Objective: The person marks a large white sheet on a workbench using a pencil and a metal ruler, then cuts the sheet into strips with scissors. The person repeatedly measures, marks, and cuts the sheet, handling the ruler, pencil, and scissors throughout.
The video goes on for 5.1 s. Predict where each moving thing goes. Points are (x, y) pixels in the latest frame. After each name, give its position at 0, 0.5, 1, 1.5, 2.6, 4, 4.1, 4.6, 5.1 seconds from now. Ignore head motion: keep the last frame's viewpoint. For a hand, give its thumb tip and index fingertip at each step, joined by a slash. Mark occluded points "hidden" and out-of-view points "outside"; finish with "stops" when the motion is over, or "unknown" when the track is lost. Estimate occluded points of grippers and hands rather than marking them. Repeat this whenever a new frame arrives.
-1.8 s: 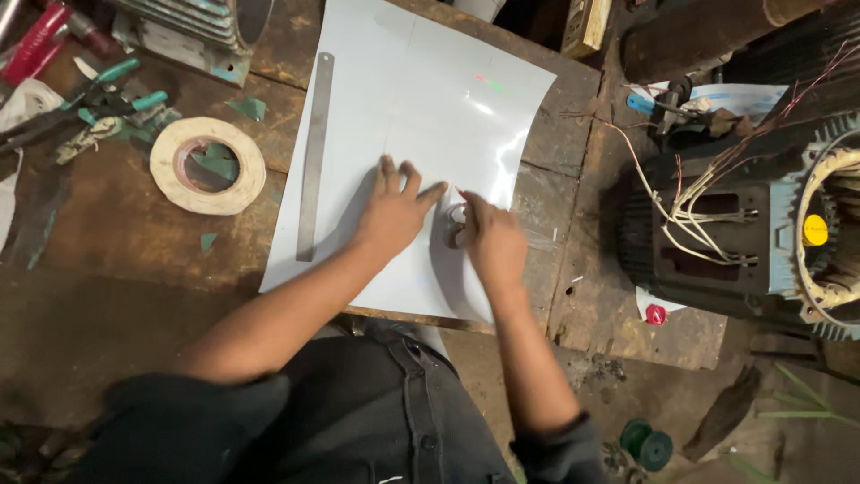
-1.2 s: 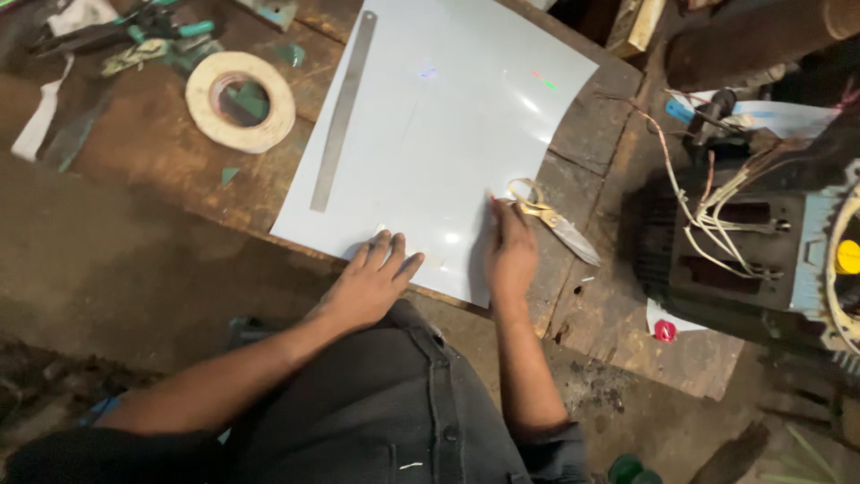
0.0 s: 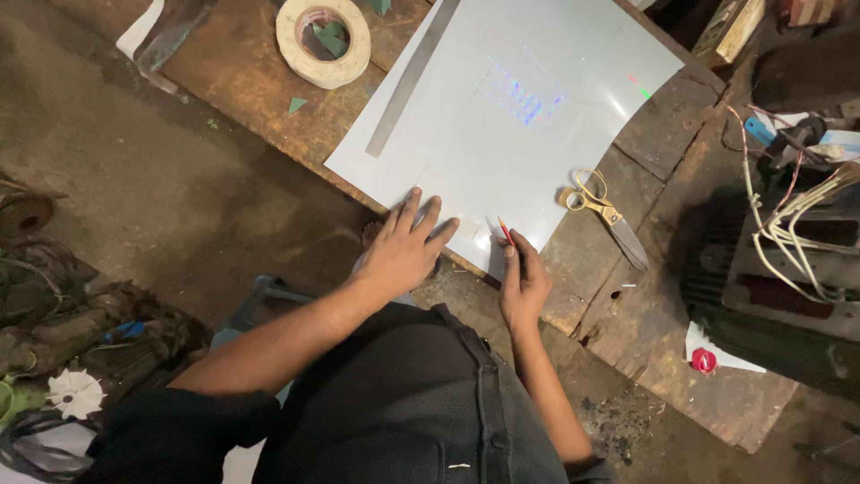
metal ruler: (419, 63) (419, 63) (419, 63) (419, 63) (412, 57) (493, 182) stops
red pencil: (507, 233) (505, 233) (506, 235) (488, 244) (541, 245) (484, 253) stops
small narrow white strip: hidden hidden hidden (466, 245) hidden (573, 235) stops
left hand: (430, 251)/(453, 218) (435, 256)/(454, 218) (435, 260)/(454, 219) (431, 263)/(470, 223) (406, 147)/(405, 101) (471, 219)/(508, 153) (468, 222)/(510, 153) (463, 231)/(510, 156) (464, 231)/(510, 155)
right hand: (512, 249)/(514, 233) (510, 249)/(513, 234) (509, 248)/(512, 232) (490, 255)/(493, 240) (533, 257)/(545, 241) (460, 257)/(495, 256) stops

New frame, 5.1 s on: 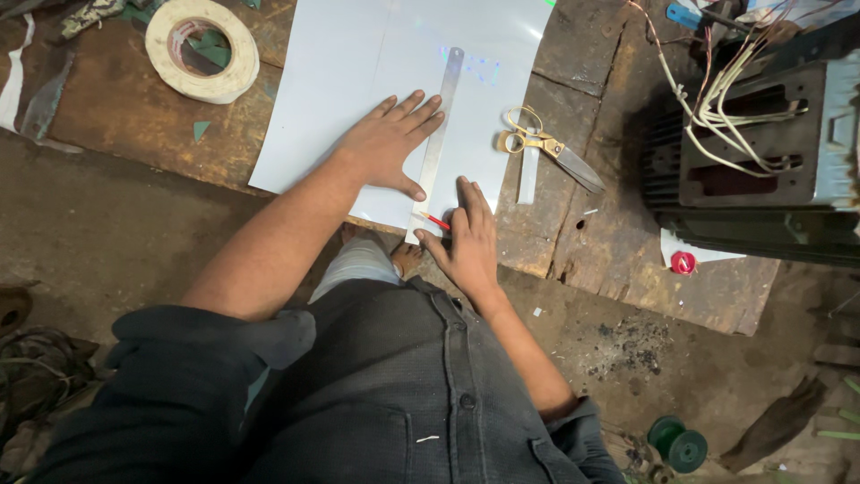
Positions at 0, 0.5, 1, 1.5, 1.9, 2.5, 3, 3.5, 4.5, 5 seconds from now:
metal ruler: (434, 145) (434, 146) (434, 145) (436, 143) (436, 140) (437, 133) (430, 125) (454, 42) hidden hidden
red pencil: (439, 223) (439, 224) (439, 224) (455, 191) (429, 237) (436, 187) (441, 146) (419, 179) outside outside
left hand: (417, 202)/(439, 112) (415, 202)/(440, 113) (415, 203)/(439, 113) (417, 201)/(441, 111) (418, 199)/(442, 109) (420, 195)/(439, 110) (413, 169)/(434, 93) (437, 106)/(457, 18) unknown
right hand: (420, 232)/(452, 222) (420, 232)/(450, 222) (419, 233)/(452, 223) (458, 197)/(462, 190) (438, 244)/(436, 235) (459, 103)/(464, 108) (442, 150)/(451, 144) (423, 185)/(434, 179) outside outside

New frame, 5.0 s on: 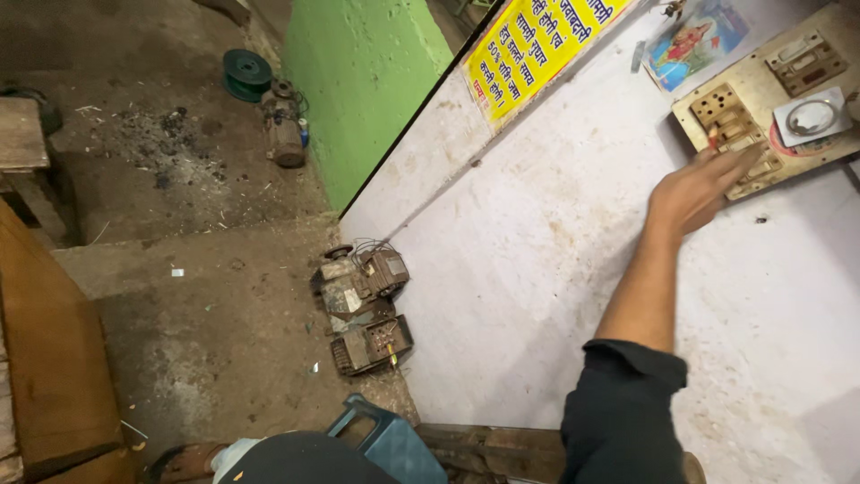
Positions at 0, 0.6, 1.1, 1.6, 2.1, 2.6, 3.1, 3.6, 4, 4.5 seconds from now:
red pencil: (712, 141) (237, 240) outside outside outside outside outside outside outside hidden
right hand: (706, 153)/(743, 149) (259, 245)/(248, 235) outside outside outside outside outside outside outside outside

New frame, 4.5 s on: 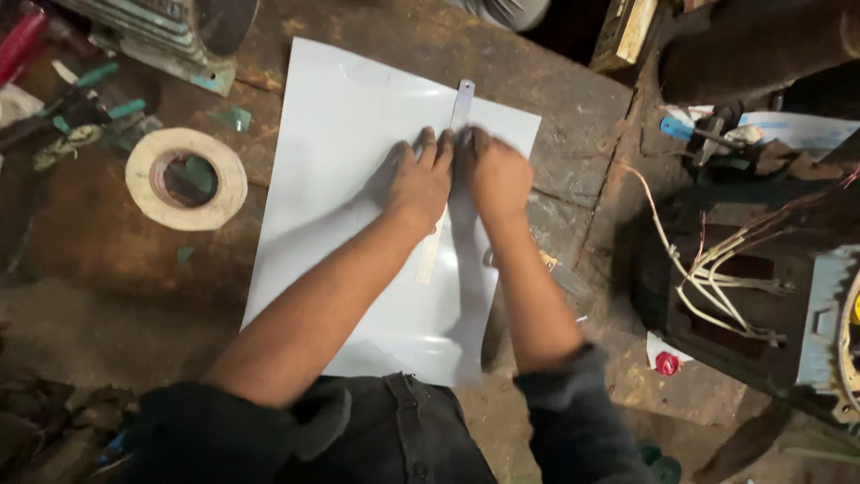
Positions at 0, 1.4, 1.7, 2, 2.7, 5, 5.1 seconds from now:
large white sheet: (387, 215) (368, 340) (371, 337) (369, 342) (323, 364) stops
metal ruler: (445, 181) (381, 231) stops
red pencil: hidden (425, 385) (377, 354) (355, 316) (348, 277) hidden (357, 280)
gold-handled scissors: (548, 263) (548, 263) (548, 263) (540, 267) (501, 304) (480, 370) (475, 410)
small narrow white strip: hidden (530, 322) (543, 332) (529, 341) stops
left hand: (423, 225)/(447, 152) (412, 390)/(403, 383) (369, 370)/(368, 357) (357, 329)/(341, 317) (361, 291)/(329, 259) (355, 296)/(340, 274) (367, 294)/(349, 276)
right hand: (469, 145)/(473, 132) (512, 338)/(528, 322) (540, 344)/(552, 331) (553, 299)/(561, 279) (479, 286)/(496, 270) (470, 408)/(471, 398) (466, 450)/(465, 442)

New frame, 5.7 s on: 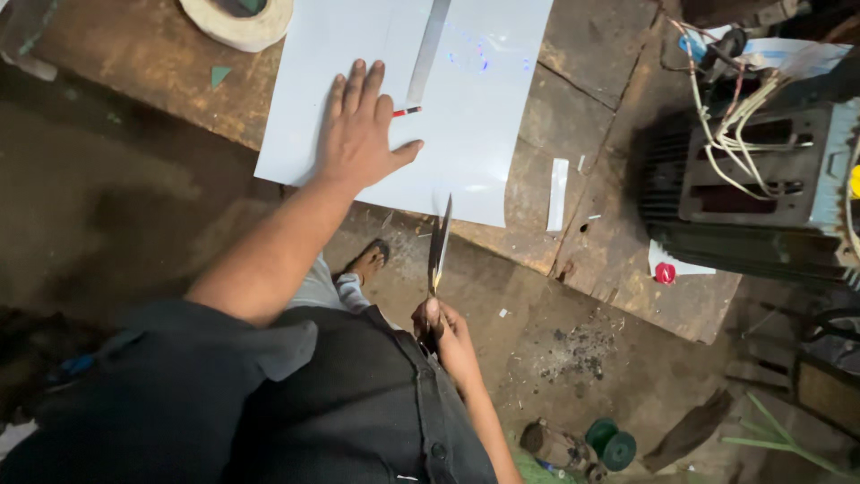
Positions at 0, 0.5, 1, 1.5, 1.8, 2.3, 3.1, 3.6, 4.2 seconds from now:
gold-handled scissors: (435, 276) (430, 282) (431, 278) (435, 262) (431, 261) (437, 240) (448, 197) (450, 176) (453, 156)
left hand: (416, 143)/(382, 108) (418, 140)/(387, 115) (419, 142)/(388, 117) (418, 139)/(389, 116) (408, 128)/(389, 115) (407, 125)/(389, 114) (404, 118)/(389, 111) stops
right hand: (432, 305)/(419, 324) (424, 307)/(416, 328) (419, 307)/(416, 326) (424, 288)/(417, 307) (420, 286)/(417, 307) (427, 264)/(422, 286) (443, 219)/(433, 243) (445, 194)/(434, 218) (446, 171)/(442, 194)

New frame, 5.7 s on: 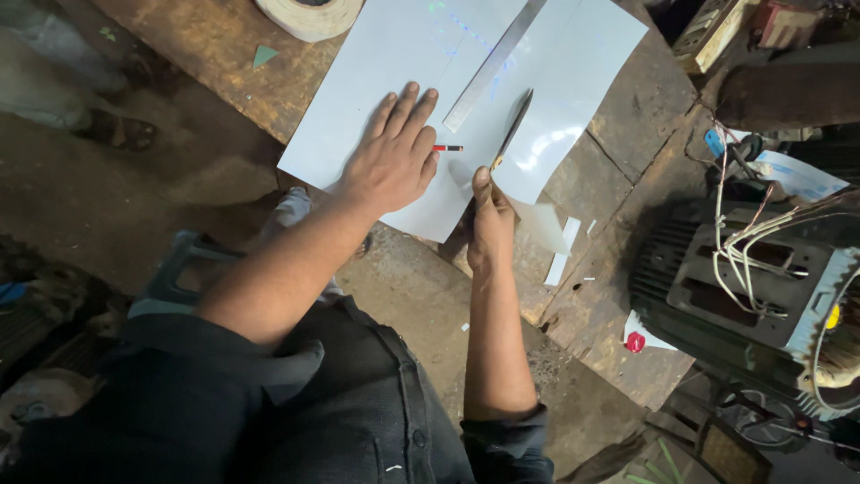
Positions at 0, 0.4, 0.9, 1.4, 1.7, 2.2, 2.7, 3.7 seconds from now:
gold-handled scissors: (497, 161) (505, 149) (521, 127) (536, 109) (538, 106) (551, 85) (557, 77) (569, 62)
right hand: (484, 170)/(471, 179) (493, 157)/(477, 171) (510, 134)/(496, 155) (524, 115)/(508, 139) (529, 109)/(513, 134) (541, 88)/(530, 115) (548, 78)/(534, 106) (554, 60)/(545, 83)

